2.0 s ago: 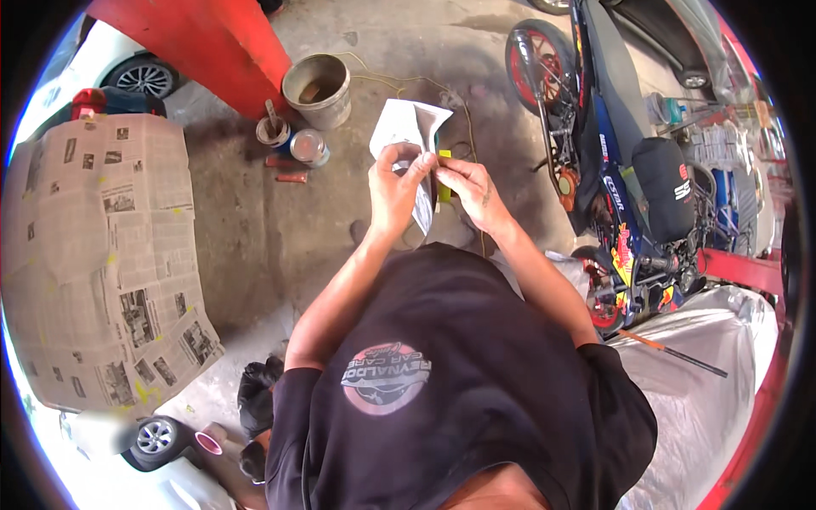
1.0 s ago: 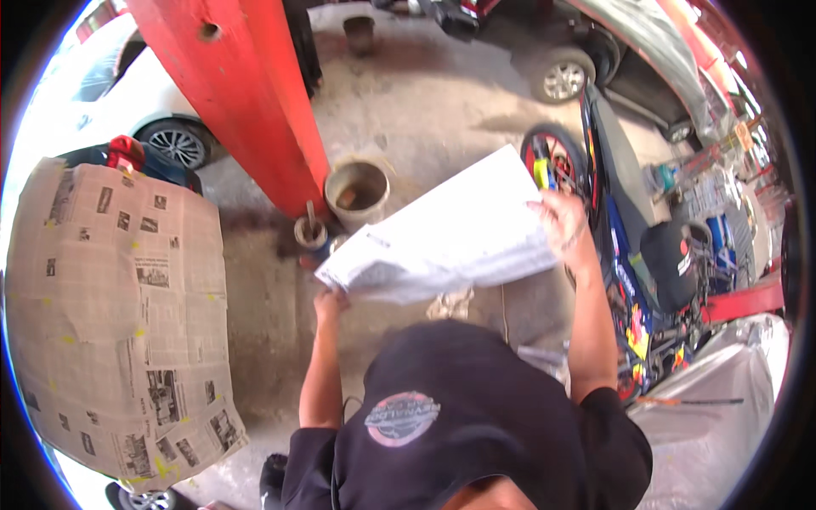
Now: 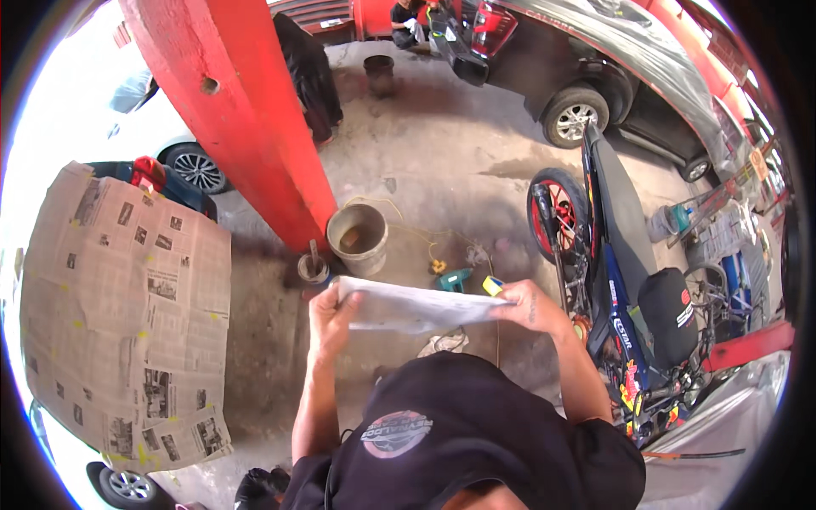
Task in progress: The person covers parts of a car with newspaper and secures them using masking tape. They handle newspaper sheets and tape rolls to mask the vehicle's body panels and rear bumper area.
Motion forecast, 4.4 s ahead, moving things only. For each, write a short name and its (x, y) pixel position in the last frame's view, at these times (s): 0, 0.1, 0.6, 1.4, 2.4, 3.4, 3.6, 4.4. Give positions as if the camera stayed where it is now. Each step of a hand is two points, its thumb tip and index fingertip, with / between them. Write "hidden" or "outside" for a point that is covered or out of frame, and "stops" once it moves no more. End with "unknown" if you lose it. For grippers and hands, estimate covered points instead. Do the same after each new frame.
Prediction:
newspaper sheet: (418, 306) (420, 301) (436, 338) (446, 305) (408, 263) (400, 295) (409, 303) (407, 276)
yellow masking tape roll: (493, 287) (502, 273) (469, 324) (491, 292) (408, 277) (410, 281) (415, 274) (433, 266)
left hand: (361, 294)/(364, 291) (348, 291)/(352, 287) (344, 334)/(346, 331) (386, 326)/(374, 316) (397, 307)/(398, 284) (390, 306)/(396, 280) (395, 302)/(400, 278) (385, 297)/(397, 289)
right hand: (492, 316)/(493, 307) (500, 304)/(497, 296) (451, 353)/(451, 346) (473, 313)/(471, 308) (396, 296)/(392, 297) (401, 299)/(398, 300) (407, 295)/(404, 295) (429, 280)/(424, 279)

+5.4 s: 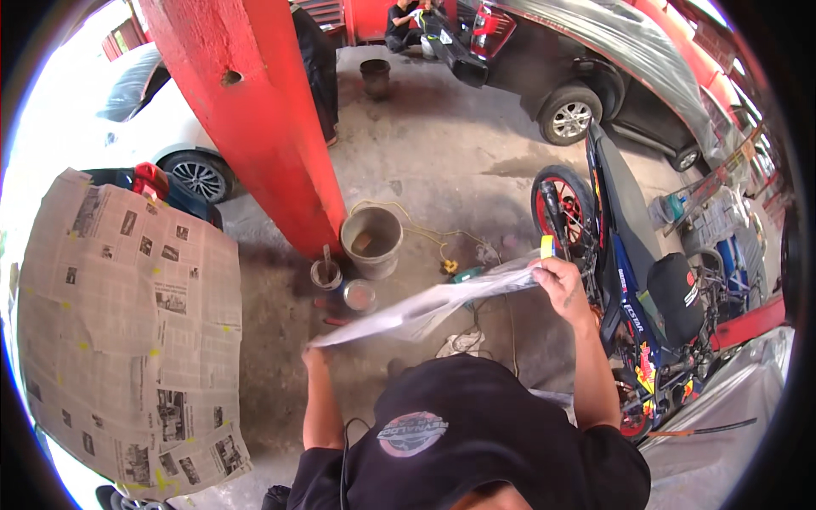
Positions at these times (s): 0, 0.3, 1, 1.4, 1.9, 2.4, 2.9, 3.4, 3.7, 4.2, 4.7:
newspaper sheet: (427, 307) (425, 341) (408, 331) (447, 320) (497, 271) (493, 162) (451, 111) (449, 67) (456, 58) (436, 52) (449, 54)
yellow masking tape roll: (547, 247) (517, 266) (450, 292) (487, 290) (532, 230) (534, 127) (497, 75) (482, 31) (494, 28) (471, 22) (464, 25)
left hand: (318, 340)/(319, 338) (327, 360)/(330, 358) (264, 503)/outside (370, 506)/outside (415, 339)/(464, 299) (442, 149)/(450, 150) (428, 135)/(428, 132) (425, 95)/(426, 90) (426, 82)/(425, 81) (413, 73)/(414, 74) (416, 85)/(415, 86)
right hand: (535, 272)/(534, 272) (508, 294)/(511, 297) (441, 317)/(441, 314) (475, 312)/(474, 309) (522, 242)/(522, 244) (523, 132)/(526, 136) (490, 79)/(491, 84) (475, 36)/(477, 38) (488, 31)/(490, 34) (467, 25)/(469, 27) (459, 28)/(460, 29)

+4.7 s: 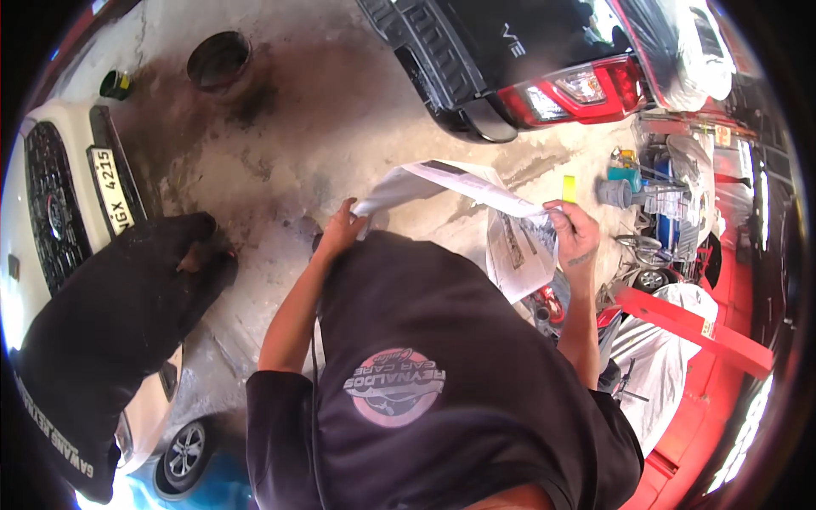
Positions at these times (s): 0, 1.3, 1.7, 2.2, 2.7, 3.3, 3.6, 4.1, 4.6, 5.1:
newspaper sheet: (472, 198) (472, 123) (479, 81) (470, 59) (457, 57) (468, 51) (459, 42) (435, 8) outside outside
yellow masking tape roll: (569, 190) (581, 58) (599, 9) (605, 12) outside outside outside outside outside (502, 11)
left hand: (366, 219)/(353, 197) (402, 140)/(402, 140) (385, 87)/(382, 88) (392, 24)/(393, 27) (417, 59)/(382, 49) (479, 45)/(446, 35) (481, 33)/(449, 38) (455, 17)/(430, 16) outside/(456, 2) outside/(446, 3)
right hand: (556, 212)/(551, 206) (557, 63)/(559, 62) (573, 10)/(575, 8) (578, 7)/(578, 1) outside outside outside outside outside (485, 25)/(474, 11)

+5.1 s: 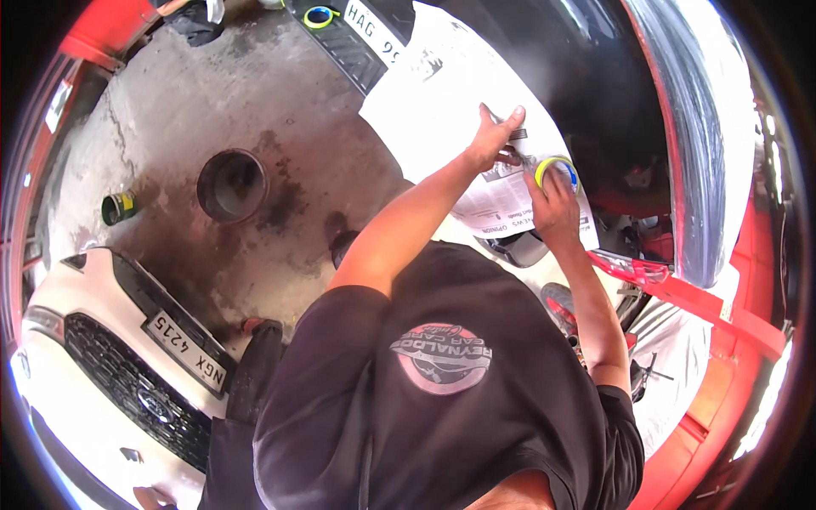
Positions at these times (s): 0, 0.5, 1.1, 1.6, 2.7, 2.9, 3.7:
newspaper sheet: (465, 121) (467, 138) (482, 135) (459, 121) (417, 98) stops
yellow masking tape roll: (556, 175) (556, 176) (565, 190) (535, 129) (459, 83) (450, 77) (425, 86)
left hand: (522, 112)/(477, 109) (506, 108)/(450, 70) (521, 121)/(466, 89) (511, 102)/(465, 84) (454, 103)/(459, 93) (456, 105)/(459, 91) (441, 111)/(445, 96)
right hand: (537, 196)/(526, 175) (535, 192)/(527, 167) (545, 212)/(535, 186) (550, 153)/(535, 116) (490, 90)/(484, 66) (486, 84)/(480, 66) (464, 86)/(462, 79)

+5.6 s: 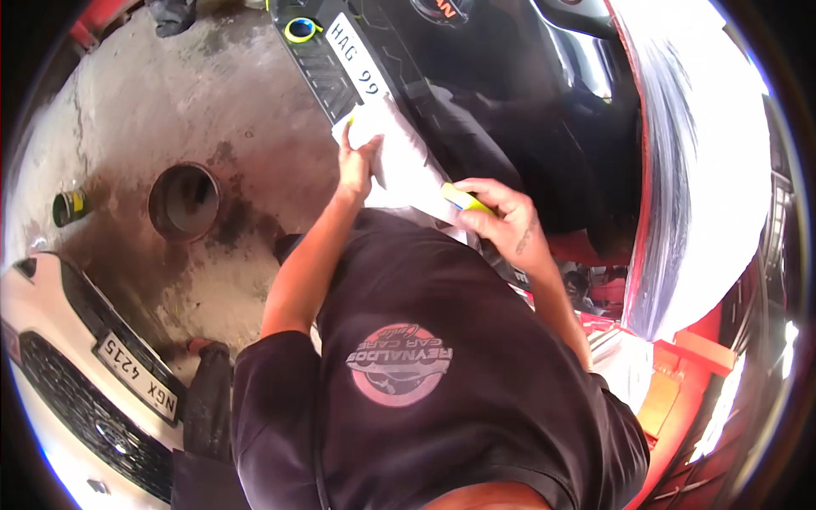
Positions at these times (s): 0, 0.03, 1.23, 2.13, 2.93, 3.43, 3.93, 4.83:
newspaper sheet: (402, 163) (403, 164) (426, 164) (406, 147) (410, 141) (414, 161) (461, 169) (461, 169)
yellow masking tape roll: (465, 200) (466, 202) (467, 161) (482, 163) (479, 164) (456, 153) (445, 127) (431, 143)
short strip of yellow tape: (349, 121) (350, 111) (346, 156) (340, 135) (344, 135) (334, 131) hidden hidden
left hand: (382, 140)/(356, 121) (378, 133)/(350, 114) (345, 157)/(343, 156) (340, 132)/(339, 136) (341, 132)/(347, 136) (352, 140)/(353, 135) (438, 147)/(439, 130) (432, 172)/(439, 155)
right hand: (463, 216)/(457, 197) (461, 221)/(454, 193) (468, 161)/(486, 121) (488, 157)/(509, 123) (487, 160)/(504, 127) (470, 158)/(460, 143) (472, 135)/(479, 118) (461, 154)/(462, 150)

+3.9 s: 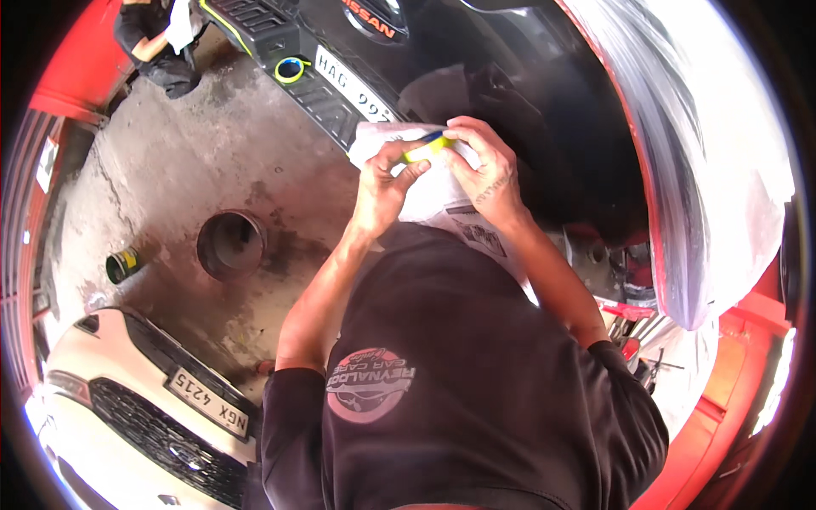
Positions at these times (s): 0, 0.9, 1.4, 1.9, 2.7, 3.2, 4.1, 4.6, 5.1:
yellow masking tape roll: (426, 147) (419, 165) (431, 173) (488, 143) (434, 216) (468, 224) (447, 176) (448, 176) (452, 168)
short strip of yellow tape: hidden hidden hidden (333, 198) (373, 73) (368, 65) (422, 75) (421, 73) hidden
left hand: (426, 167)/(425, 149) (428, 192)/(430, 174) (402, 197)/(393, 171) (315, 198)/(316, 197) (405, 103)/(364, 81) (394, 94)/(361, 74) (423, 74)/(417, 70) (424, 72)/(410, 64) (451, 108)/(422, 96)
right hand: (453, 149)/(454, 130) (451, 168)/(451, 163) (434, 190)/(426, 180) (505, 148)/(489, 141) (431, 219)/(431, 209) (472, 201)/(474, 171) (447, 150)/(448, 108) (448, 153)/(448, 111) (463, 166)/(459, 139)

